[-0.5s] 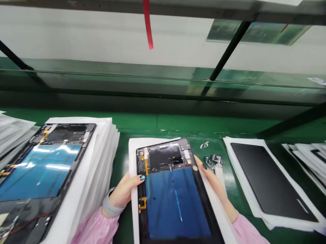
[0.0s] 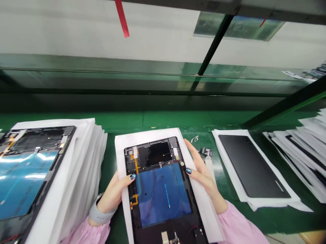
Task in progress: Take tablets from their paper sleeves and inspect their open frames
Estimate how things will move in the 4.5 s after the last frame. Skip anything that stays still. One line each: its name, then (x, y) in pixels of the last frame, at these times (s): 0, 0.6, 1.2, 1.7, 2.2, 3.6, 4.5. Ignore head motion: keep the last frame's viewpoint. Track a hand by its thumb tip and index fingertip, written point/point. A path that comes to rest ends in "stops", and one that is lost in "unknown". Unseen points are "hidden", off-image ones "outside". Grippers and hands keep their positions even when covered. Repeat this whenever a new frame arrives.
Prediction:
black tablet frame with blue film: (162, 193) (160, 197) (160, 203) (170, 200) (172, 206) (158, 185) (161, 181)
white paper sleeve: (164, 190) (163, 193) (160, 197) (166, 194) (173, 195) (158, 181) (163, 177)
left hand: (134, 172)/(138, 160) (126, 164)/(139, 163) (129, 167)/(137, 166) (134, 170)/(140, 167) (136, 172)/(141, 171) (126, 159)/(135, 156) (135, 162)/(138, 158)
right hand: (187, 165)/(183, 139) (184, 165)/(188, 140) (180, 169)/(186, 182) (183, 161)/(193, 177) (211, 191)/(189, 173) (176, 163)/(172, 158) (179, 162)/(177, 153)

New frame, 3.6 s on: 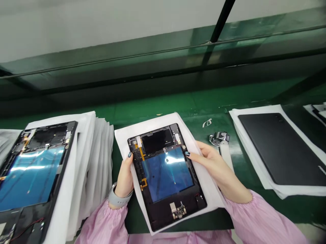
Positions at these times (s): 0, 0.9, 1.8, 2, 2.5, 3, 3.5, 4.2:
black tablet frame with blue film: (166, 175) (168, 171) (166, 174) (169, 173) (171, 174) (173, 180) (169, 180) (168, 171)
white paper sleeve: (166, 171) (170, 167) (166, 170) (167, 171) (168, 172) (170, 179) (170, 180) (168, 173)
left hand: (131, 150)/(140, 146) (139, 153)/(144, 148) (135, 153)/(139, 146) (134, 154)/(139, 144) (137, 157)/(146, 149) (140, 157)/(144, 155) (137, 154)/(141, 155) (137, 150)/(141, 146)
right hand: (185, 152)/(180, 146) (188, 151)/(185, 141) (186, 151)/(198, 162) (188, 149)/(196, 162) (189, 147)/(193, 161) (188, 151)/(191, 158) (196, 155)/(190, 150) (186, 150)/(185, 146)

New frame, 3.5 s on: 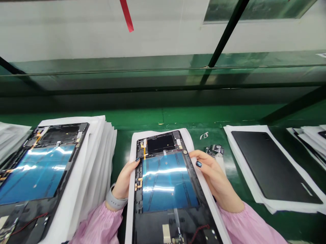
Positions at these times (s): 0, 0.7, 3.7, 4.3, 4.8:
black tablet frame with blue film: (169, 184) (168, 178) (174, 216) stops
white paper sleeve: (171, 184) (168, 179) (174, 235) stops
black tablet frame with blue film: (273, 165) (273, 165) hidden hidden (148, 146)
white paper sleeve: (271, 168) (271, 168) hidden hidden (152, 138)
left hand: (141, 158)/(143, 160) (140, 154)/(143, 152) (137, 157)/(133, 155) unknown
right hand: (194, 162)/(189, 158) (185, 158)/(184, 155) unknown

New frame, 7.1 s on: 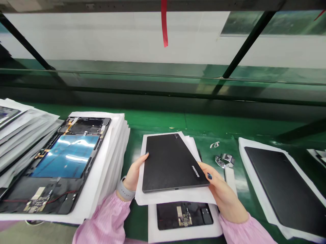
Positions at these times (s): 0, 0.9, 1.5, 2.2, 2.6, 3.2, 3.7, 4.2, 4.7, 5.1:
black tablet frame with blue film: (171, 163) (169, 162) (181, 172) (178, 165) (175, 174) (170, 170) (175, 183) (175, 183) (164, 164) (189, 147)
white paper sleeve: (171, 169) (172, 169) (164, 157) (174, 148) (175, 158) (170, 163) (179, 178) (178, 178) (162, 164) (163, 175)
left hand: (149, 156)/(160, 155) (149, 157)/(159, 157) (168, 178)/(173, 167) (164, 176)/(164, 168) unknown
right hand: (204, 173)/(191, 169) (208, 161)/(211, 173) (189, 183)/(180, 167) (201, 169)/(200, 155) (199, 173)/(196, 158) (209, 184)/(197, 163) (220, 187)/(199, 161) (214, 177)/(205, 164) (195, 168)/(197, 174) (206, 177)/(200, 158)

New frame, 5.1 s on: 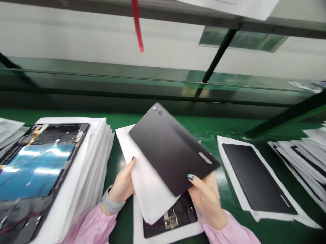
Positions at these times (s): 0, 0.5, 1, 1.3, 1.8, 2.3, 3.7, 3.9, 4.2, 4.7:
black tablet frame with blue film: (172, 149) (152, 161) (149, 160) (148, 159) (156, 169) (157, 169) (161, 174) (163, 175) (167, 175) (169, 176)
white paper sleeve: (148, 180) (148, 166) (146, 164) (145, 164) (157, 174) (159, 173) (162, 178) (164, 178) (170, 176) (171, 177)
left hand: (138, 158)/(148, 158) (140, 162)/(143, 163) (135, 162)/(137, 164) (135, 161)/(137, 163) (132, 157)/(146, 159) (132, 159)/(147, 159) (137, 158)/(152, 157) (137, 162)/(154, 161) (141, 171)/(149, 161) (148, 178)/(150, 159)
right hand: (187, 176)/(182, 159) (169, 189)/(155, 184) (170, 186)/(159, 189) (171, 190)/(163, 188) (177, 168)/(179, 172) (180, 165)/(177, 150) (180, 166)/(175, 159) (182, 167)/(177, 162) (185, 167)/(181, 164) (187, 172)/(185, 170)

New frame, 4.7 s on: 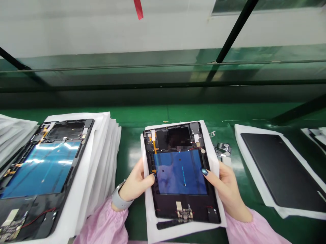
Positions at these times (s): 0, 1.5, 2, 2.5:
black tablet frame with blue film: (181, 172) (181, 199) (183, 203) (158, 151)
white paper sleeve: (183, 174) (194, 196) (182, 196) (153, 156)
left hand: (158, 174)/(159, 154) (156, 179)/(158, 167) unknown

